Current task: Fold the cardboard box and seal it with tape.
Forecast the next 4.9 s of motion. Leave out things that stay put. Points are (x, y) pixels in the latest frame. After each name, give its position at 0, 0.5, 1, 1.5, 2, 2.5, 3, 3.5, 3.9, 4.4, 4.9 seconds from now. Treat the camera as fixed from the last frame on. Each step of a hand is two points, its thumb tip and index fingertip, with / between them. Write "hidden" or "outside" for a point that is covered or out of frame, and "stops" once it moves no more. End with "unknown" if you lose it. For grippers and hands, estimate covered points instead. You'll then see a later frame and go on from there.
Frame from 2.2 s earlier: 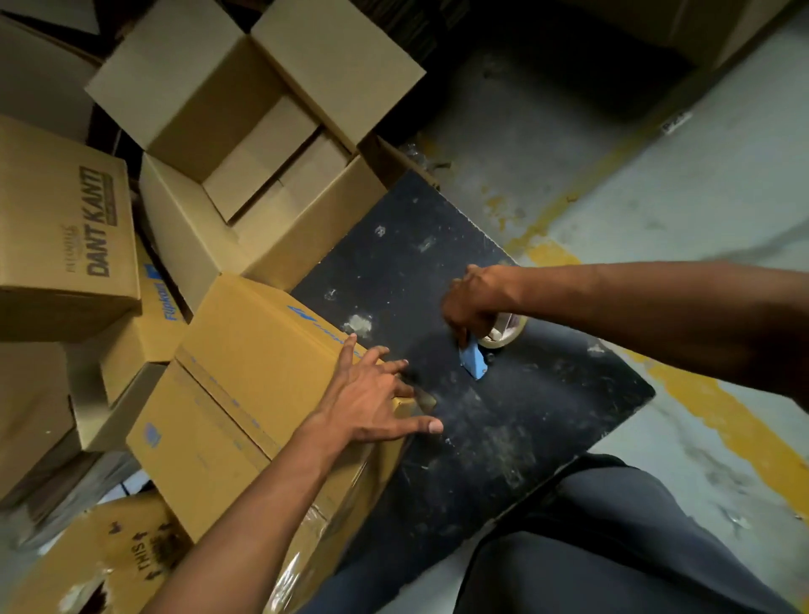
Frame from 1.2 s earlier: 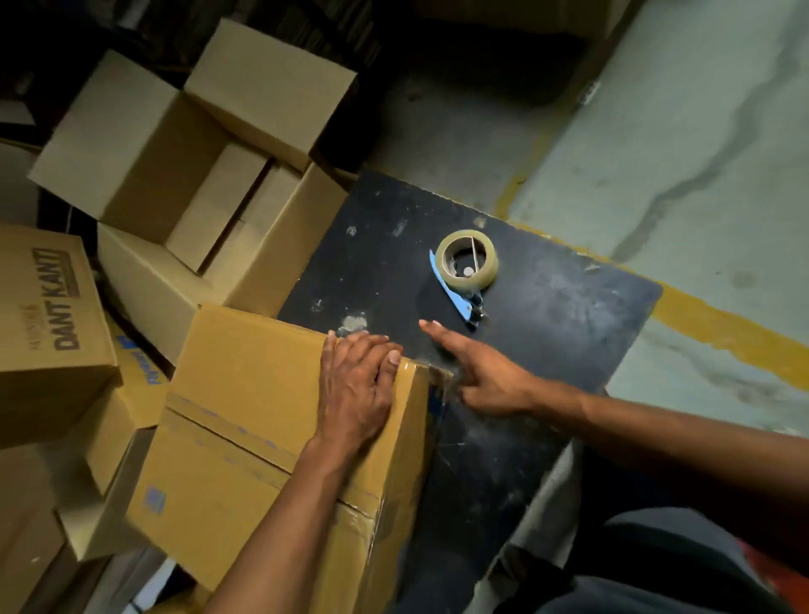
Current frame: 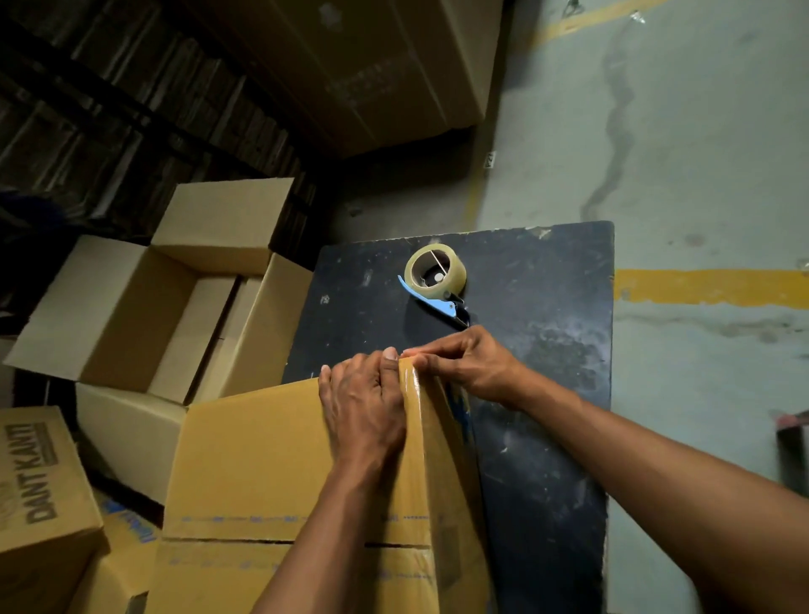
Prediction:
yellow-brown Flipkart cardboard box: (310, 506) (308, 521) (306, 538) (299, 570) (303, 570) (304, 564) (301, 571) (299, 573) (297, 577) (291, 585) (301, 584)
left hand: (385, 351)/(395, 370) (385, 350)/(395, 369) (379, 351)/(393, 363) (364, 404)/(359, 383) outside outside outside outside outside outside outside
right hand: (412, 360)/(405, 355) (421, 353)/(406, 350) (409, 409)/(400, 343) (417, 472)/(418, 337) (417, 568)/(402, 428) outside/(396, 554) outside outside outside outside outside/(384, 543)

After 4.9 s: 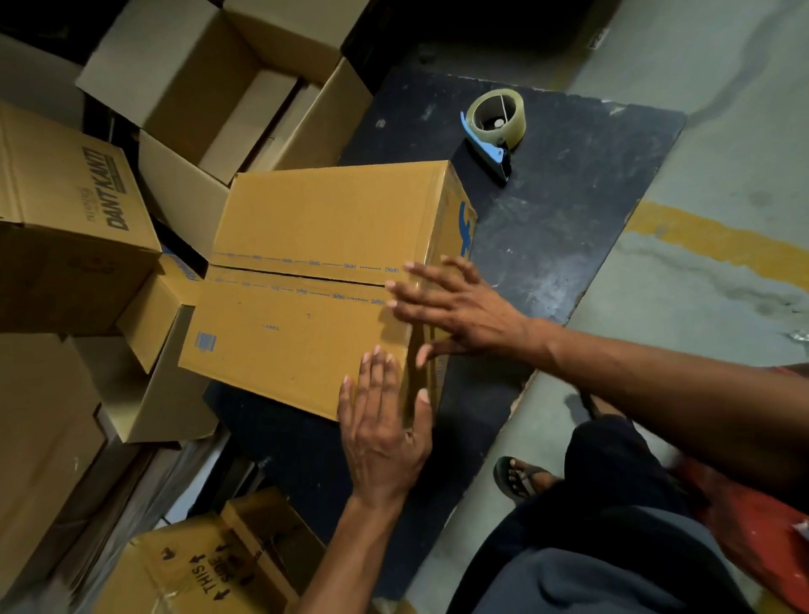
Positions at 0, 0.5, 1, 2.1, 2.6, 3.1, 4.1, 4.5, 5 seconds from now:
yellow-brown Flipkart cardboard box: (329, 291) (329, 292) (319, 343) (322, 322) (334, 325) (335, 320) (318, 322) stops
blue tape dispenser with tape roll: (493, 129) (493, 129) (493, 129) (493, 129) (488, 145) (504, 138) (437, 261) (395, 371) (398, 358)
left hand: (413, 389)/(385, 354) (401, 369)/(388, 339) (326, 386)/(319, 403) (306, 430)/(289, 395) (451, 235)/(389, 234) (442, 229)/(391, 222) (401, 324)/(425, 303) (362, 464)/(384, 434) (403, 507)/(415, 496)
right hand: (413, 348)/(391, 289) (410, 315)/(401, 296) (413, 340)/(420, 319) (401, 388)/(431, 385) (496, 119)/(465, 138) (484, 119)/(469, 145) (459, 234)/(407, 230) (420, 361)/(360, 359) (425, 362)/(327, 385)

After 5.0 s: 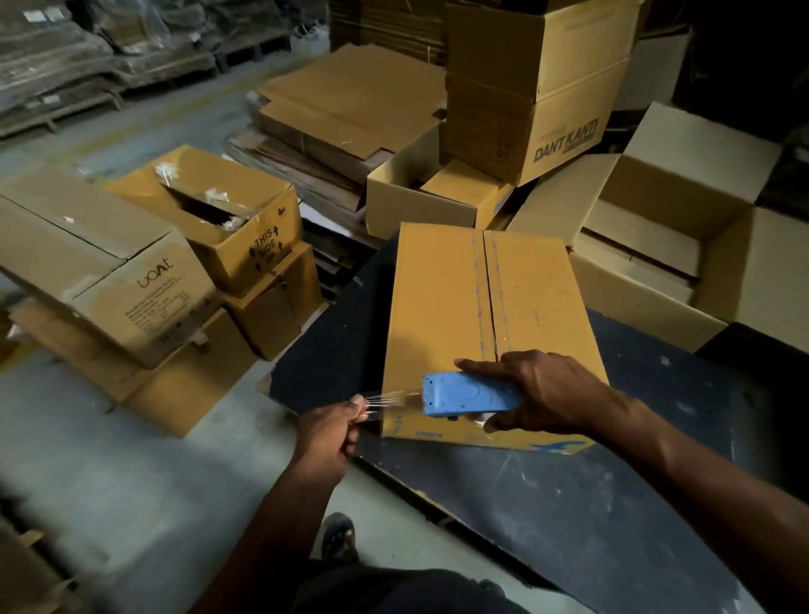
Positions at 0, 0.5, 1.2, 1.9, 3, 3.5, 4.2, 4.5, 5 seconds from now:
yellow-brown Flipkart cardboard box: (490, 332) (490, 332) (477, 324) (488, 324) (498, 335) (509, 336) (507, 335) (522, 337) (544, 343)
blue tape dispenser with tape roll: (473, 396) (453, 400) (440, 402) (443, 405) (567, 417) (613, 423) (633, 425) (662, 427) (750, 445)
left hand: (361, 402)/(367, 411) (361, 395)/(358, 413) (381, 402)/(371, 441) (386, 407)/(406, 388) (383, 414)/(403, 393) (379, 414)/(409, 390) (535, 471)/(538, 422) (547, 471)/(546, 410) (558, 478)/(556, 417)
right hand: (482, 421)/(459, 349) (464, 409)/(440, 352) (452, 407)/(427, 361) (467, 411)/(421, 394) (604, 419)/(540, 404) (652, 433)/(590, 410) (653, 427)/(598, 414) (690, 428)/(625, 412) (789, 443)/(713, 421)

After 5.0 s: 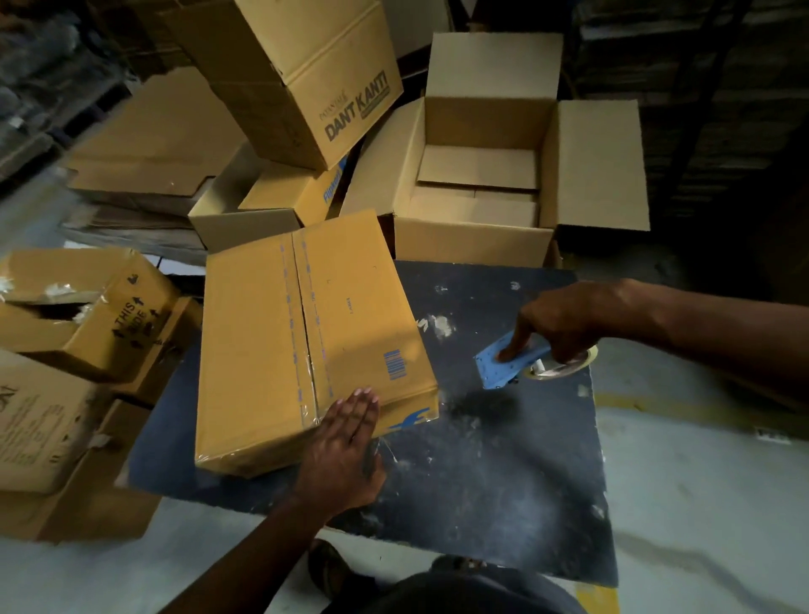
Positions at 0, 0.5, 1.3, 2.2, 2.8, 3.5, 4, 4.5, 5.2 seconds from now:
yellow-brown Flipkart cardboard box: (310, 344) (332, 339) (361, 328) (320, 337) (309, 341) (316, 346) (313, 347) (305, 350) (276, 349)
blue tape dispenser with tape roll: (531, 361) (491, 386) (522, 419) (529, 399) stops
left hand: (385, 462)/(373, 402) (418, 426)/(414, 378) (473, 418)/(452, 390) (447, 354)/(433, 361) (445, 355)/(423, 363) (444, 356)/(426, 364) (445, 356)/(425, 365) (439, 355)/(440, 353) (188, 467)/(243, 413)
right hand: (555, 347)/(496, 350) (491, 386)/(466, 378) (532, 399)/(511, 398) (437, 417)/(457, 368) (385, 448)/(423, 412) (437, 386)/(446, 378) (429, 401)/(438, 393) (390, 414)/(451, 411) (275, 429)/(331, 397)

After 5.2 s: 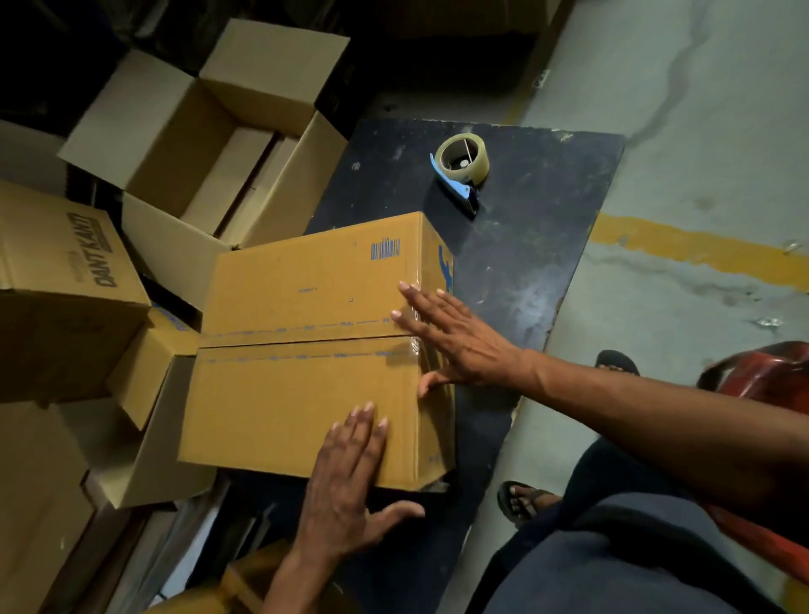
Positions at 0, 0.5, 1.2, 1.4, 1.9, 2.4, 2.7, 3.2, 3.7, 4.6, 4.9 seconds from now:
yellow-brown Flipkart cardboard box: (322, 352) (322, 361) (329, 357) (326, 353) (316, 364) (300, 386) (300, 395) (281, 396) (296, 342) (238, 62) outside
left hand: (421, 503)/(381, 419) (415, 486)/(398, 411) (435, 474)/(397, 405) (434, 469)/(401, 406) (440, 502)/(393, 410) (430, 487)/(396, 421) (422, 472)/(394, 422) (344, 422)/(314, 394) (253, 435)/(217, 485) (109, 146)/(32, 179) outside
right hand: (411, 386)/(396, 301) (423, 451)/(385, 368) (448, 459)/(398, 384) (436, 472)/(396, 384) (432, 469)/(393, 384) (415, 461)/(391, 392) (418, 451)/(394, 386) (380, 429)/(383, 387) (292, 270)/(293, 243) outside outside

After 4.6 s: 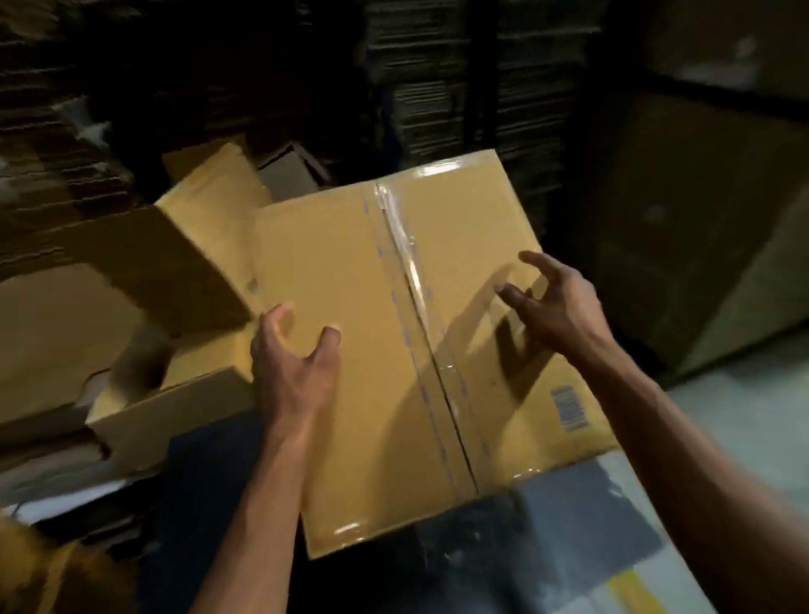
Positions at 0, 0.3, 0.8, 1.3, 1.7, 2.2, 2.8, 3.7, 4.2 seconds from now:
yellow-brown Flipkart cardboard box: (423, 348) (709, 340) outside (784, 515) (773, 533) outside hidden hidden hidden
left hand: (332, 322)/(288, 299) (624, 296)/(577, 257) outside/(784, 373) (737, 510)/(726, 474) (730, 541)/(717, 514) (784, 467)/(764, 457) (421, 350)/(416, 345) (142, 242)/(74, 191) (105, 193)/(81, 217)
right hand: (493, 284)/(514, 254) outside outside outside (803, 579)/outside (798, 501)/(792, 497) (479, 332)/(474, 324) (193, 202)/(139, 177) (181, 190)/(179, 181)

